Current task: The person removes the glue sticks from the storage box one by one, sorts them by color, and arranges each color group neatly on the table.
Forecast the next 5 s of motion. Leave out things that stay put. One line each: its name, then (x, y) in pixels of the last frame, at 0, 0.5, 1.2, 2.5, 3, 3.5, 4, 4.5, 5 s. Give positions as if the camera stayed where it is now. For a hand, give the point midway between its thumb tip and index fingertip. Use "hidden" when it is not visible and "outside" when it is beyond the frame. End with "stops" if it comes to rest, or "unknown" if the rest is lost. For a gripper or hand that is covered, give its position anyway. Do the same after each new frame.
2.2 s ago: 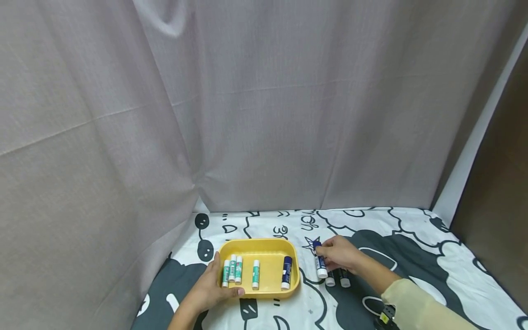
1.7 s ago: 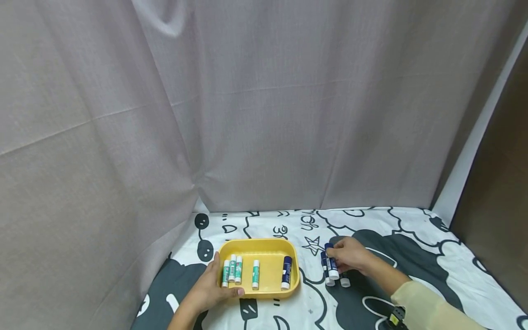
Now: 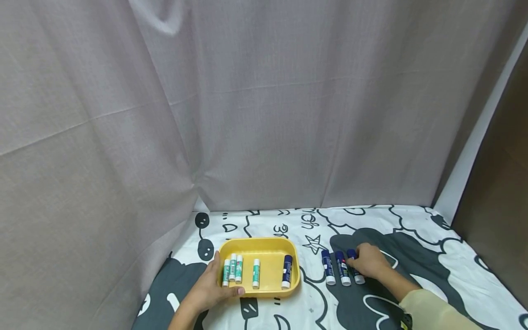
blue glue stick: (287, 271) (287, 271) (287, 271) (287, 271) (287, 271) (285, 281) (284, 281) (283, 281) (281, 261)
right hand: (360, 260) (360, 255) (342, 244) (297, 247) (290, 252) (283, 261) (286, 264) (285, 265) (286, 252)

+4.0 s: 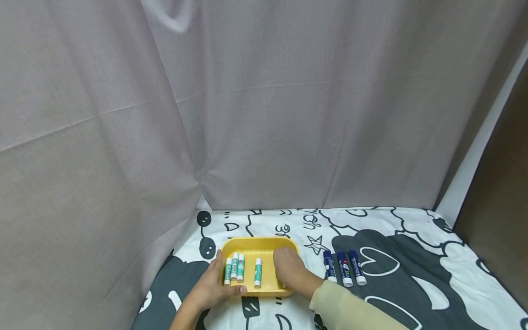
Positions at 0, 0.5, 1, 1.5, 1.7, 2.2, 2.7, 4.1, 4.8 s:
blue glue stick: (286, 281) (285, 280) (283, 261) (290, 256) (291, 255) (294, 252) (301, 251) (332, 254) (347, 254)
right hand: (288, 264) (286, 264) (288, 252) (296, 244) (297, 243) (300, 239) (309, 238) (338, 240) (352, 240)

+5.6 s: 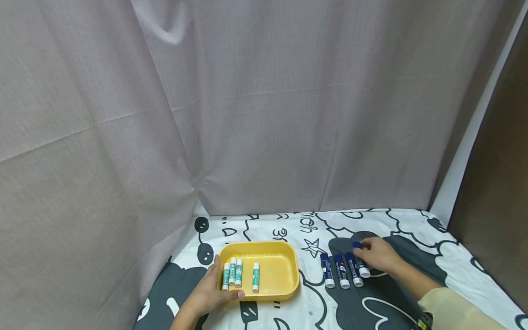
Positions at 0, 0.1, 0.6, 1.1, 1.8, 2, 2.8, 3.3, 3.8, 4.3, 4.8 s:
blue glue stick: (361, 259) (363, 261) (367, 266) stops
right hand: (365, 246) (367, 248) (370, 253) (373, 257) (372, 256) (372, 252) (356, 238) (341, 239) (330, 241) (315, 243) (303, 245)

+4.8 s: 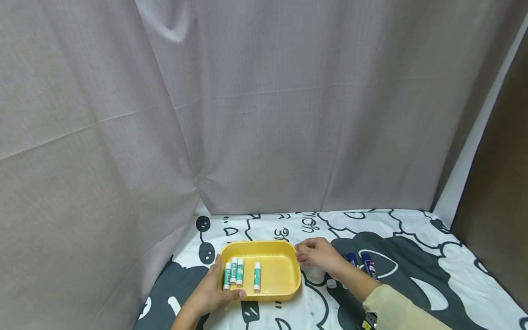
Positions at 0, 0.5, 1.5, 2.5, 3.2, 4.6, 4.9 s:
green and white glue stick: (257, 277) (257, 277) (257, 277) (253, 277) (245, 277) (249, 276) (255, 273)
right hand: (305, 245) (299, 246) (281, 254) (266, 262) (257, 268) (255, 271) (261, 267)

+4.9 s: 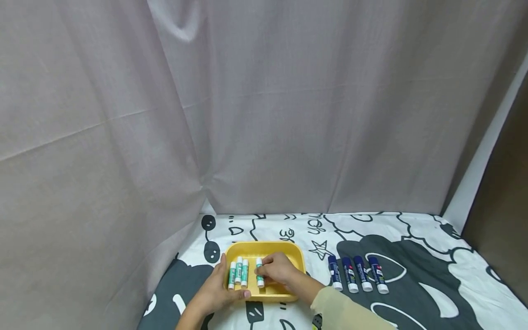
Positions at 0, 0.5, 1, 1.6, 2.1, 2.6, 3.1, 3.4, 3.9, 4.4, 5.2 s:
green and white glue stick: (260, 273) (274, 268) (287, 265) (302, 267) (314, 269) (330, 285) (336, 300) (341, 308) (345, 314) (345, 317) (342, 309)
right hand: (266, 267) (279, 261) (292, 259) (306, 260) (318, 261) (333, 277) (340, 295) (345, 302) (350, 306) (347, 290) (317, 250)

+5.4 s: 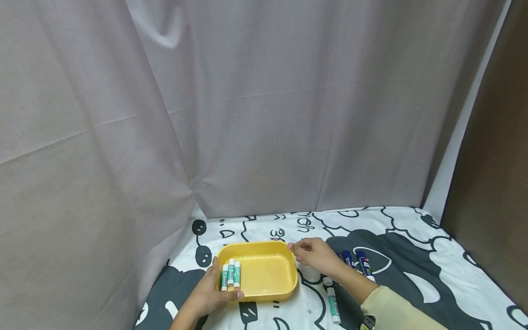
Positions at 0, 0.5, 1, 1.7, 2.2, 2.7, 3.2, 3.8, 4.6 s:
green and white glue stick: (237, 274) (237, 274) (237, 274) (237, 274) (237, 274) (234, 274) (233, 274) (239, 273) (257, 271)
right hand: (299, 246) (285, 246) (276, 248) (261, 256) (252, 257) (242, 265) (240, 266) (245, 266) (263, 263)

